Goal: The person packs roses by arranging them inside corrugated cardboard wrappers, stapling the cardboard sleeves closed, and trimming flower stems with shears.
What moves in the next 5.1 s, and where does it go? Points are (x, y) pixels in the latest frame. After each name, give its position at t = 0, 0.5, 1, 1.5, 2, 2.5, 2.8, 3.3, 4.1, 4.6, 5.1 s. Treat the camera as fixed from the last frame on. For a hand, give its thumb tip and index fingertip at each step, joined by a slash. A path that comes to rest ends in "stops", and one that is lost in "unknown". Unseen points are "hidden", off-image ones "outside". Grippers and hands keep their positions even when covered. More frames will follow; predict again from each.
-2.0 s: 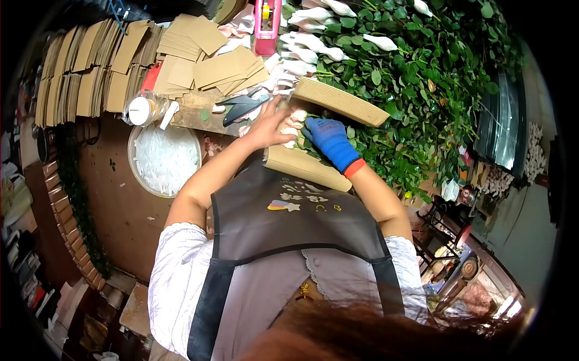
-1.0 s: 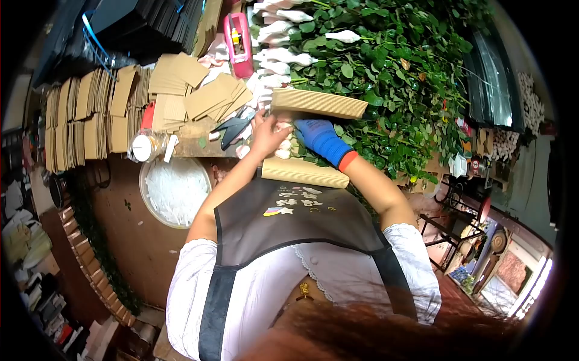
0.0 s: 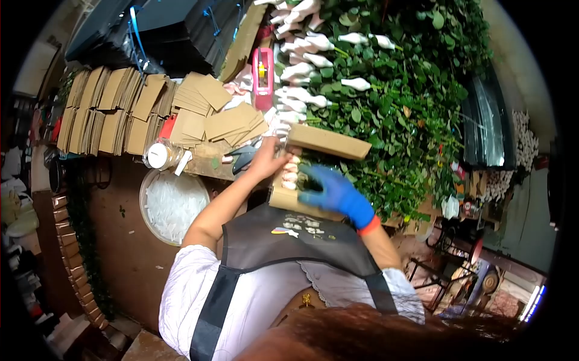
long corrugated cardboard sheet: (242, 43) (240, 32) (309, 92) (334, 124) (331, 128) (322, 131) (331, 125) (335, 126) (330, 127) (340, 118) (327, 135)
small brown cardboard card: (228, 122) (228, 122) (228, 122) (228, 122) (228, 122) (228, 122) (218, 124) (267, 163) (305, 177) (308, 170) (308, 170)
left hand: (287, 155)/(277, 141) (233, 42)/(222, 42) (298, 178)/(291, 155) (285, 172)/(273, 175) (303, 182)/(313, 159) (303, 188)/(307, 162) (306, 178)/(315, 159) (306, 182)/(314, 162) (293, 178)/(295, 174) stops
right hand: (303, 192)/(300, 171) (317, 197)/(319, 176) (328, 161)/(328, 154) (328, 187)/(326, 180) (317, 195)/(313, 188) (296, 149)/(296, 131) (225, 128)/(220, 116) (274, 163)/(275, 158) (311, 175)/(317, 175) (382, 110)/(384, 88) (424, 101)/(429, 90)

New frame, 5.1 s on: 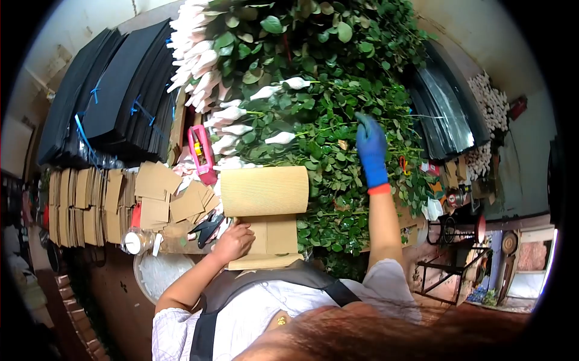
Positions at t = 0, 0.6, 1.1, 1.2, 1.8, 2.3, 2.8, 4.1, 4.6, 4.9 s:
leafy rose with white sleeved bud: (335, 137) (305, 227) (306, 245) stops
leafy rose with white sleeved bud: (344, 90) (344, 90) (344, 90) (344, 90) (389, 192) (295, 254) (305, 241) stops
leafy rose with white sleeved bud: (315, 92) (315, 92) (315, 92) (315, 92) (315, 92) (315, 92) (315, 92) (310, 227) (305, 226) (305, 226)
leafy rose with white sleeved bud: hidden hidden hidden hidden hidden hidden hidden (336, 106) (341, 91) (311, 216)
left hand: (251, 242)/(252, 238) (255, 255)/(250, 224) (254, 257)/(257, 233) (252, 255)/(255, 239) (253, 256)/(255, 245) (249, 255)/(254, 237) (252, 256)/(257, 240) (255, 245)/(257, 230) (255, 236)/(255, 230) (256, 235)/(247, 223)
right hand: (356, 126)/(358, 113) (337, 223)/(327, 220) (326, 248)/(324, 244) (325, 248)/(323, 244) (386, 219)/(391, 210) (306, 253)/(294, 244) (319, 246)/(313, 238) (327, 229)/(322, 219) (370, 107)/(371, 94) (335, 217)/(332, 209)

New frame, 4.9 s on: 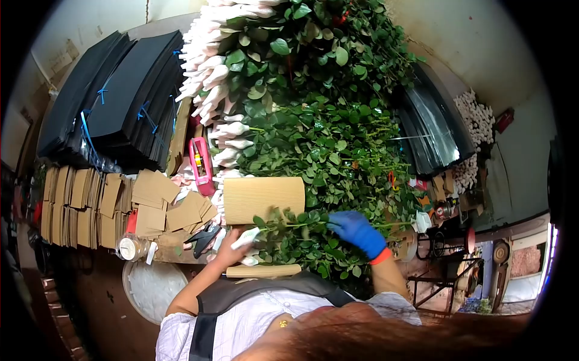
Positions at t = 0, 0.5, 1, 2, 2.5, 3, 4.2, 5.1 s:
leafy rose with white sleeved bud: (308, 225) (291, 232) stops
leafy rose with bare pale bud: hidden (335, 118) (347, 94) (292, 229) (294, 226) (297, 219) (280, 230) (280, 230)
white foam bud sleeves: hidden hidden hidden hidden hidden (239, 242) (217, 245) (227, 266)
left hand: (252, 245)/(244, 234) (253, 245)/(253, 230) (252, 245)/(249, 230) (253, 243)/(249, 229) (253, 242)/(248, 229) (230, 229)/(230, 231) (221, 248)/(218, 252) (241, 259)/(235, 259)
right hand: (330, 226)/(327, 219) (332, 122)/(333, 114) (369, 100)/(367, 90) (312, 232)/(307, 222) (269, 235)/(275, 228) (269, 233)/(277, 226) (258, 248)/(262, 236) (257, 262)/(262, 255)

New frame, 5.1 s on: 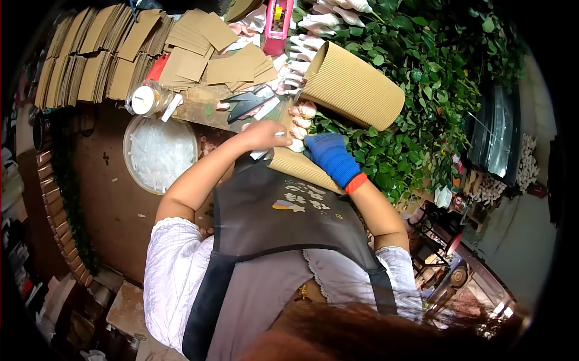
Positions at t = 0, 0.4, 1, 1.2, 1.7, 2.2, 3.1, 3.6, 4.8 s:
long corrugated cardboard sheet: (349, 91) (349, 91) (349, 91) (349, 91) (349, 91) (349, 91) (349, 91) (349, 91) (326, 132)
leafy rose with white sleeved bud: (346, 131) (346, 131) (346, 131) (346, 131) (346, 131) (348, 138) (358, 141) hidden hidden
white foam bud sleeves: (267, 144) (213, 147) hidden hidden hidden hidden hidden hidden hidden
left hand: (289, 142)/(280, 139) (219, 125)/(220, 130) (295, 149)/(288, 109) (296, 148)/(287, 108) (298, 137)/(294, 113) (300, 129)/(295, 117) (304, 121)/(298, 110) (304, 121)/(298, 109) (309, 151)/(332, 132)
right hand: (303, 151)/(311, 145) (306, 151)/(314, 148) (311, 147)/(318, 145) (304, 141)/(311, 137) (306, 133)/(313, 128) (313, 127)/(318, 115) (322, 127)/(319, 114) (353, 124)/(354, 111) (307, 184)/(308, 158)

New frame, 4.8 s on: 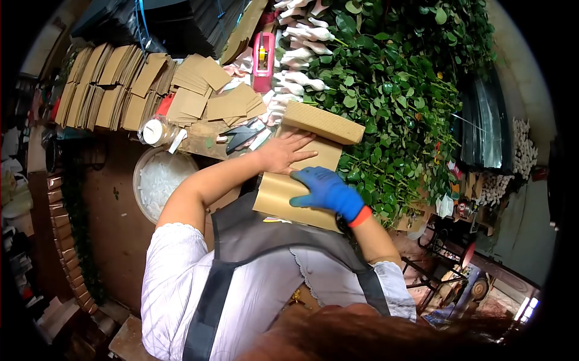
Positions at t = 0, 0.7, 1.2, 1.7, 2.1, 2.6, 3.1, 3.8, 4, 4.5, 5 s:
long corrugated cardboard sheet: (309, 152) (318, 145) (319, 142) (314, 148) stops
small brown cardboard card: (226, 106) (223, 107) (288, 152) (291, 153) (295, 153) stops
leafy rose with white sleeved bud: hidden hidden hidden (372, 109) (372, 109) (372, 109) (381, 104) (409, 124) (411, 114) (365, 126) (372, 115)
left hand: (298, 172)/(317, 152) (304, 166)/(318, 148) (301, 166)/(306, 150) (288, 158)/(293, 152) (293, 162)/(293, 158) (293, 160)/(296, 157) (291, 160)/(293, 156) stops
right hand: (296, 199)/(295, 177) (231, 105)/(229, 94) (296, 159)/(298, 156) (301, 161)/(309, 166) (378, 120)/(379, 110) (390, 138)/(395, 127) (420, 136)/(428, 122) (429, 132)/(430, 119) (430, 130)/(434, 119) (401, 137)/(396, 120) (399, 129)/(397, 119)

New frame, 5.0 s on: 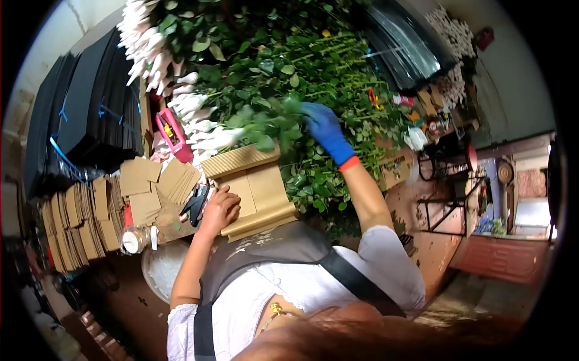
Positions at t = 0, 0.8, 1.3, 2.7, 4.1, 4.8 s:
leafy rose with white sleeved bud: (276, 122) (268, 112) (268, 112) hidden hidden hidden
leafy rose with white sleeved bud: hidden (282, 120) (291, 195) (292, 194) (288, 191) (287, 190)
leafy rose with white sleeved bud: hidden hidden hidden (249, 123) (250, 105) (255, 98)
right hand: (305, 116)/(298, 109) (324, 111)/(307, 100) (313, 196)/(305, 189) (306, 109)/(299, 98) (302, 114)/(299, 98) (289, 107)/(283, 102)

